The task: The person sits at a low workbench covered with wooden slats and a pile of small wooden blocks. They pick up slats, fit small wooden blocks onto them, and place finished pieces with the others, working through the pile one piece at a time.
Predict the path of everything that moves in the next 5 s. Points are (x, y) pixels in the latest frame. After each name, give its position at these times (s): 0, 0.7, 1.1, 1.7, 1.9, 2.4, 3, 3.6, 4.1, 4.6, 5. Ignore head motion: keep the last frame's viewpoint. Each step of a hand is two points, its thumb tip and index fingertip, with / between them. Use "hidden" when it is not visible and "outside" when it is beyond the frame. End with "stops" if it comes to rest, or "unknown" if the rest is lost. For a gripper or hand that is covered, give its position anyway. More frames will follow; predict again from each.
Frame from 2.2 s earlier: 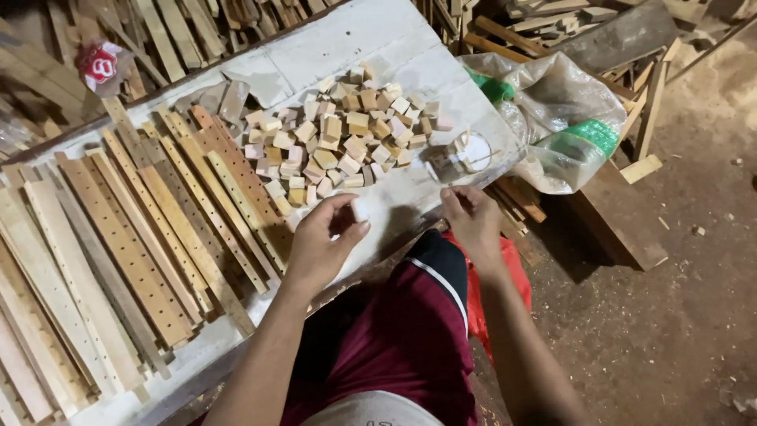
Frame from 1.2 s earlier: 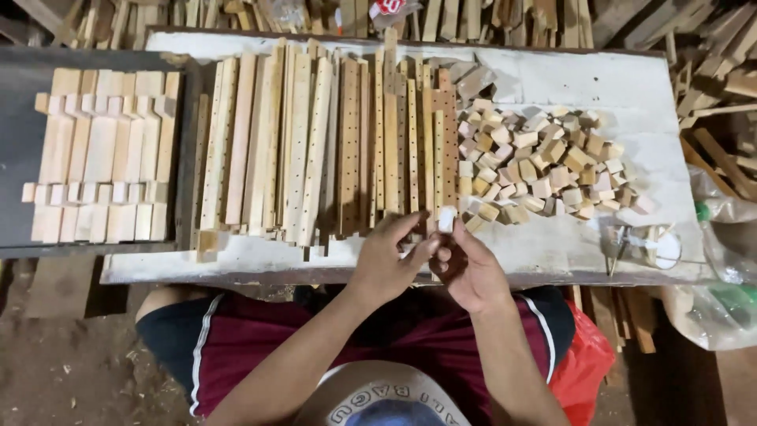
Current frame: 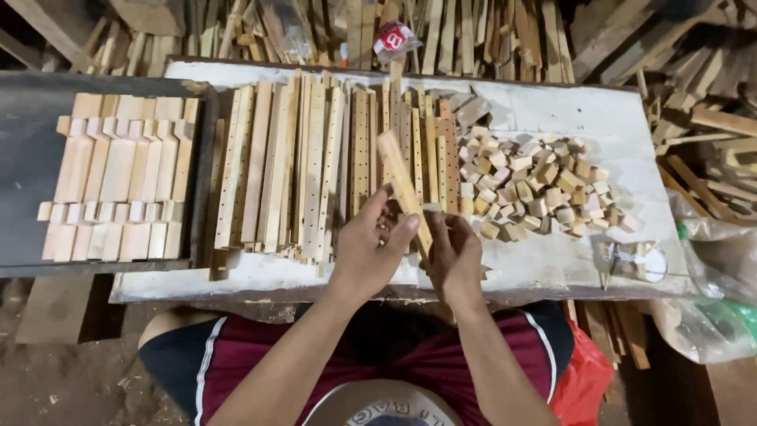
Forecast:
small pale wooden block: (432, 209) (478, 221) (487, 223) (491, 219) (486, 220) (472, 222) (487, 216) (419, 210) (418, 197) (405, 213) (415, 218)
yellowish wooden slat: (414, 219) (406, 232) stops
light tan wooden slat: (432, 172) (432, 172) (432, 187) (448, 178) (429, 173) (435, 197) stops
pinkish drilled wooden slat: (361, 169) (361, 169) (361, 169) (361, 169) (361, 169) (361, 169) (361, 169) (360, 168) (395, 204) (378, 212) (396, 242)
left hand: (422, 218)/(398, 191) (420, 204)/(407, 199) (443, 214)/(427, 221) (450, 208)/(451, 214) (435, 207)/(431, 213) (442, 217)/(428, 221) (435, 224)/(422, 221) (360, 242)/(351, 237) (408, 269)/(405, 284) (380, 202)/(375, 219) (389, 232)/(395, 213)
right hand: (429, 206)/(421, 220) (486, 222)/(479, 233) (492, 224)/(482, 233) (502, 221)/(489, 229) (495, 221)/(483, 229) (479, 225)/(470, 230) (491, 219)/(483, 222) (424, 208)/(419, 214) (411, 194)/(406, 203) (405, 226)/(412, 219) (419, 227)/(421, 218)

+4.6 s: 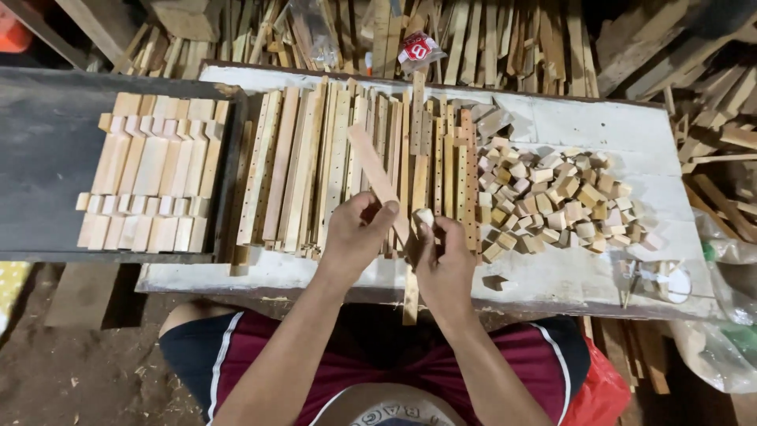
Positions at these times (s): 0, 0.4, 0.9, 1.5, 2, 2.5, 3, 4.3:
small pale wooden block: (423, 219) (433, 224) (421, 243) (417, 246) (414, 248) (418, 230) (407, 243) (416, 232)
pinkish drilled wooden slat: (396, 217) (412, 246) (425, 252) (423, 255) (420, 258) (418, 246) (417, 257) (416, 250)
left hand: (399, 206)/(394, 223) (408, 236)/(414, 218) (434, 263)/(419, 225) (431, 259)/(419, 226) (430, 262)/(419, 231) (423, 259)/(415, 222) (422, 261)/(410, 222) (426, 268)/(406, 221)
right hand: (422, 232)/(429, 225) (437, 233)/(439, 225) (427, 262)/(435, 253) (418, 252)/(429, 245) (416, 257)/(420, 248) (413, 243)/(418, 232) (414, 258)/(420, 245) (407, 247)/(418, 236)

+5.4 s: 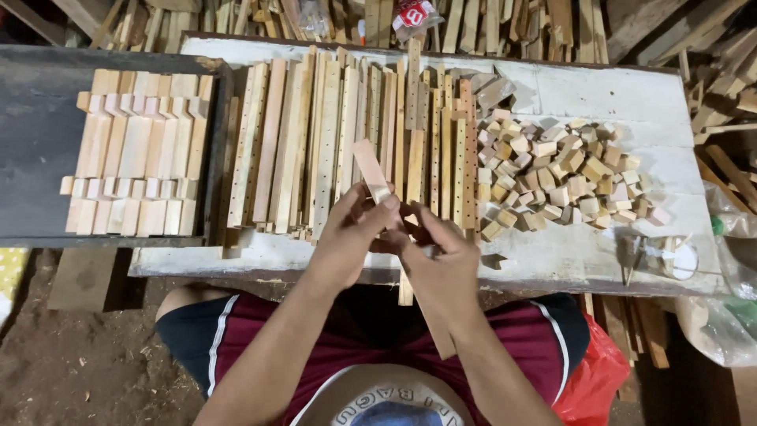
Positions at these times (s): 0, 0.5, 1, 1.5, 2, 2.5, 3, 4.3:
small pale wooden block: (383, 198) (380, 196) (396, 225) (395, 226) (397, 225) (393, 216) (416, 221) (356, 189)
pinkish drilled wooden slat: (406, 250) (402, 245) (408, 246) (407, 246) (408, 246) (409, 244) (426, 272) (389, 232)
left hand: (384, 202)/(380, 195) (392, 200)/(391, 192) (402, 242)/(399, 206) (405, 236)/(401, 200) (408, 237)/(404, 209) (406, 230)/(406, 208) (401, 215)/(422, 194) (352, 179)/(364, 178)
right hand: (388, 238)/(408, 211) (397, 245)/(422, 228) (403, 240)/(413, 228) (402, 237)/(409, 229) (408, 244)/(411, 233) (402, 232)/(406, 225) (419, 230)/(420, 249) (412, 278)/(417, 296)

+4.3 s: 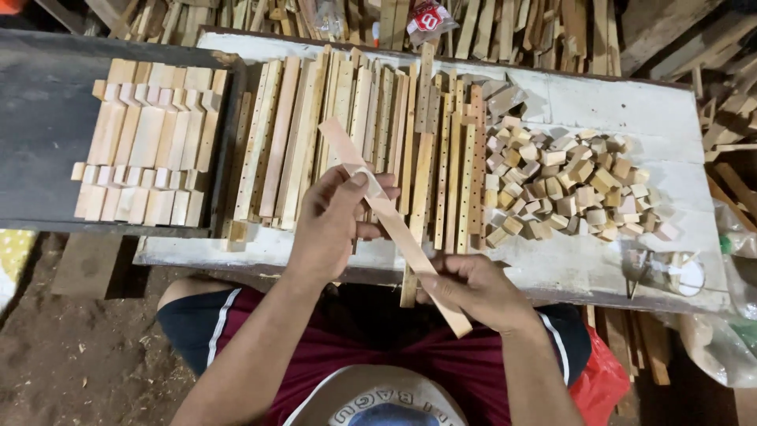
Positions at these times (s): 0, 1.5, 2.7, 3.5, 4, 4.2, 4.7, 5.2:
small pale wooden block: (364, 183) (462, 310) (475, 321) (459, 318) hidden hidden hidden hidden
pinkish drilled wooden slat: (396, 228) (424, 248) (444, 262) (435, 261) stops
small cream wooden block: (499, 260) (536, 266) (469, 252) (449, 249) (443, 245) (432, 246) stops
left hand: (361, 173)/(374, 173) (405, 206)/(407, 195) (423, 235)/(431, 217) (404, 220)/(427, 236) (410, 215)/(432, 235) (439, 257)/(428, 238) (440, 255)/(431, 232) (439, 254)/(430, 239)
right hand: (416, 276)/(421, 294) (522, 264)/(526, 249) (459, 266)/(473, 258) (441, 259)/(453, 252) (435, 254)/(452, 243) (440, 251)/(444, 244) (438, 256)/(443, 253) (431, 253)/(434, 255)

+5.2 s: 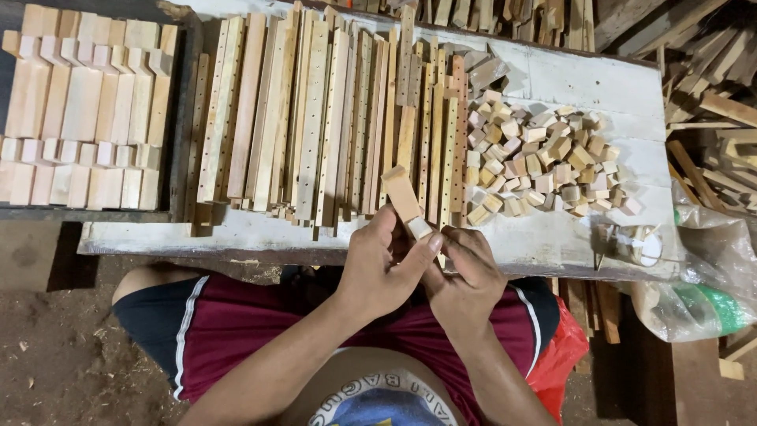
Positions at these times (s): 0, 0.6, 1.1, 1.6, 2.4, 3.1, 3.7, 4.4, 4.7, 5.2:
small pale wooden block: hidden hidden hidden hidden hidden hidden hidden (428, 322) (421, 314) (271, 272)
pinkish drilled wooden slat: (427, 246) (425, 244) (427, 250) (421, 249) (419, 250) (420, 254) (420, 259) (410, 258) (398, 246) (248, 197)
small cream wooden block: (420, 228) (416, 226) (414, 230) (408, 228) (405, 219) (404, 218) (401, 219) (402, 229) (390, 207) (214, 129)
left hand: (431, 241)/(420, 226) (431, 238)/(417, 204) (425, 242)/(419, 208) (418, 236)/(413, 209) (403, 220)/(407, 211) (415, 223)/(416, 211) (414, 221)/(414, 210) (408, 235)/(411, 217) (405, 211)/(406, 198) (256, 197)/(258, 203)
right hand: (422, 240)/(425, 243) (418, 243)/(424, 240) (424, 238)/(428, 235) (414, 236)/(420, 236) (423, 240)/(422, 231) (417, 226)/(417, 237) (418, 236)/(413, 236) (402, 251)/(404, 239) (409, 243)/(406, 231) (257, 213)/(272, 225)

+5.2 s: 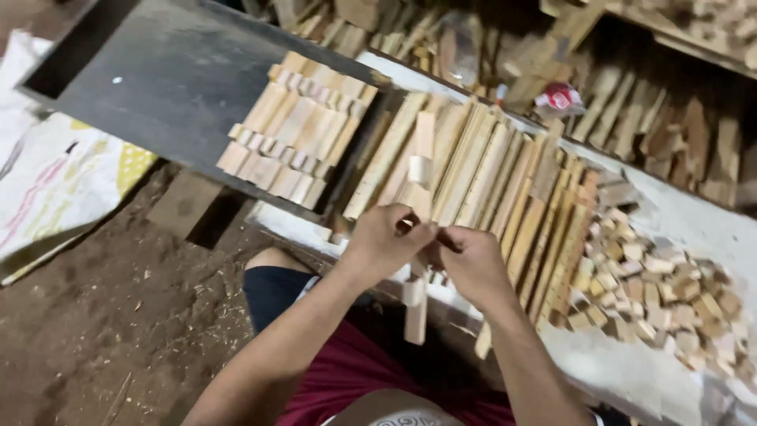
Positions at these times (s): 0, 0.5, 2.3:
small pale wooden block: (413, 292) (222, 156) hidden
pinkish drilled wooden slat: (419, 227) (231, 117) (279, 79)
small cream wooden block: (419, 170) (237, 60) (292, 43)
left hand: (431, 230)/(422, 234) (232, 110)/(230, 108) (312, 83)/(316, 84)
right hand: (421, 241)/(425, 255) (294, 172)/(302, 162) (361, 131)/(346, 115)

